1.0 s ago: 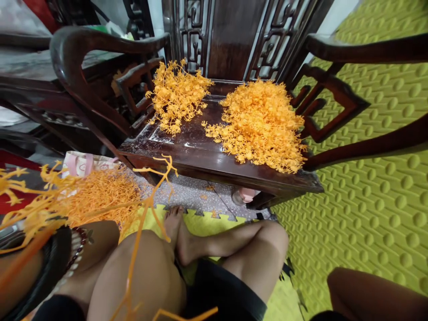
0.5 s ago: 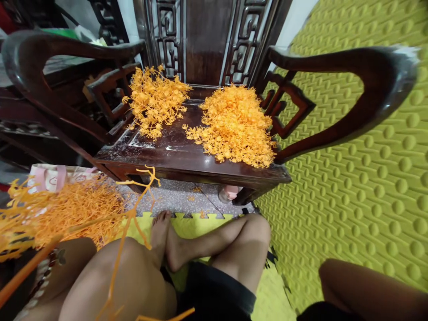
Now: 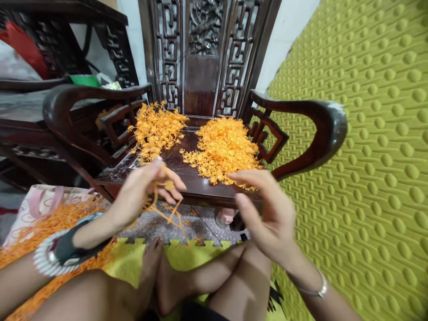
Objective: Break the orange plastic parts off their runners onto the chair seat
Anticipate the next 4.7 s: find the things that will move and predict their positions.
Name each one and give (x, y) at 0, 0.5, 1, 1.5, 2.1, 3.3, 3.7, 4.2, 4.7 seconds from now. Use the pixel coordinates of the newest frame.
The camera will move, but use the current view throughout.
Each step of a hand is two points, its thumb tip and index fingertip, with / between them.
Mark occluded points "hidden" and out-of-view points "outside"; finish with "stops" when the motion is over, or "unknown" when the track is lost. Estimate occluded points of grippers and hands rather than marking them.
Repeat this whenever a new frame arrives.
orange branched plastic runner: (164, 203) (188, 205) (182, 187) (176, 177) (166, 181) (170, 180) (168, 180) (167, 181) (157, 188)
left hand: (154, 160)/(172, 189) (200, 176)/(205, 195) (178, 192)/(178, 200) (170, 190)/(170, 198) (165, 168)/(167, 169) (162, 156)/(161, 168) (157, 159)/(160, 172) (159, 161)/(161, 164) (162, 162)/(158, 167)
right hand: (238, 198)/(232, 179) (209, 157)/(198, 169) (214, 143)/(202, 145) (173, 161)/(172, 161) (161, 161)/(162, 165) (167, 157)/(170, 163) (179, 148)/(180, 153) (166, 160)/(170, 164) (160, 164)/(165, 167)

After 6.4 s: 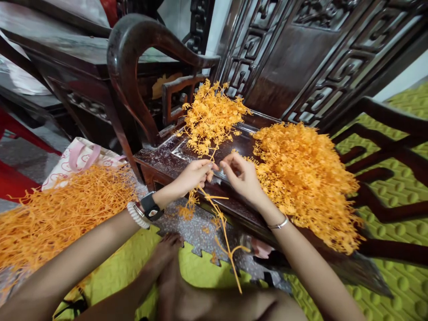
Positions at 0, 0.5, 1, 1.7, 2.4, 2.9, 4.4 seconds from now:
orange branched plastic runner: (206, 194) (208, 193) (210, 189) (201, 209) (233, 228) (226, 170) (223, 184)
left hand: (213, 163)/(217, 170) (211, 160)/(215, 162) (211, 164)/(213, 162) (222, 183)/(224, 181) (224, 201)/(228, 148) (230, 154)/(223, 152) (237, 155)/(231, 164)
right hand: (222, 160)/(225, 165) (207, 234)/(205, 237) (196, 251)/(191, 249) (195, 223)/(201, 207) (245, 229)/(229, 242) (234, 155)/(231, 159) (233, 167)/(232, 165)

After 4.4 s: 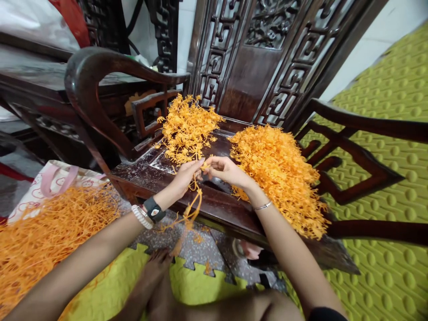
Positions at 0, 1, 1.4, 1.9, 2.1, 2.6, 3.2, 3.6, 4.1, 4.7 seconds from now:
orange branched plastic runner: (198, 189) (196, 191) (202, 193) (201, 197) (200, 199) (201, 197) (200, 197) (200, 196) (199, 197) (199, 201)
left hand: (207, 159)/(204, 168) (201, 162)/(195, 175) (205, 168)/(210, 171) (207, 176)/(209, 182) (209, 176)/(210, 184) (208, 173)/(210, 182) (208, 173)/(210, 182) (209, 174)/(210, 184) (209, 173)/(210, 185) (212, 179)/(213, 190)
right hand: (205, 171)/(205, 170) (255, 142)/(253, 142) (230, 160)/(234, 165) (200, 170)/(196, 157) (209, 159)/(205, 161) (271, 138)/(265, 142) (235, 158)/(229, 159) (203, 168)/(201, 163) (202, 162)/(198, 159) (210, 151)/(201, 159)

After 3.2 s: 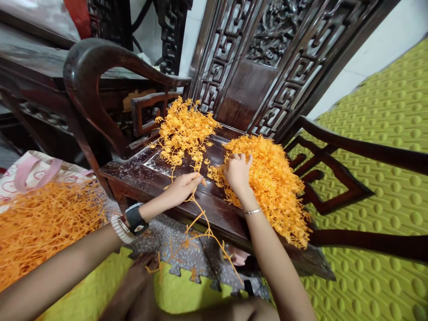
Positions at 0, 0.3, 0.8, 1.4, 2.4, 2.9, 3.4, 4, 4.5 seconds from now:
right hand: (229, 164)/(224, 164) (198, 172)/(197, 166) (199, 166)/(194, 162) (208, 155)/(198, 162) (223, 148)/(226, 150) (227, 151)/(232, 144) (233, 149)/(240, 140) (235, 148)/(233, 143) (222, 165)/(224, 169)

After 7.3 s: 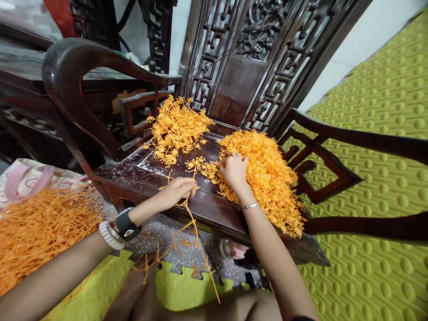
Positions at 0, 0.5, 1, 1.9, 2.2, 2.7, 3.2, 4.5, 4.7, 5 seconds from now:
right hand: (220, 159)/(222, 164) (206, 146)/(186, 166) (211, 143)/(210, 169) (223, 138)/(226, 162) (228, 137)/(225, 162) (229, 138)/(227, 160) (238, 137)/(232, 160) (263, 133)/(260, 156) (245, 135)/(244, 158) (213, 151)/(219, 166)

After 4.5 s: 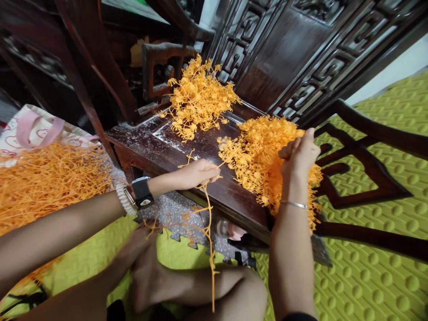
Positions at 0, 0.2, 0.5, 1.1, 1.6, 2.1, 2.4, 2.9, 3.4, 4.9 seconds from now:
orange branched plastic runner: (205, 190) (206, 189) (205, 188) (208, 185) (209, 183) (205, 193) (207, 191) (213, 186) (216, 179) (214, 172)
left hand: (220, 170)/(212, 181) (220, 170)/(212, 181) (221, 170)/(212, 180) (223, 166)/(213, 177) (222, 163)/(212, 173) (221, 172)/(210, 184) (222, 165)/(215, 183) (215, 155)/(228, 163) (214, 165)/(224, 153) (219, 163)/(216, 170)
right hand: (312, 119)/(297, 147) (291, 118)/(278, 146) (241, 132)/(242, 150) (223, 136)/(224, 147) (238, 124)/(237, 139) (252, 126)/(245, 137) (231, 144)/(226, 144) (223, 150)/(221, 137) (227, 146)/(223, 136) (247, 138)/(226, 129)

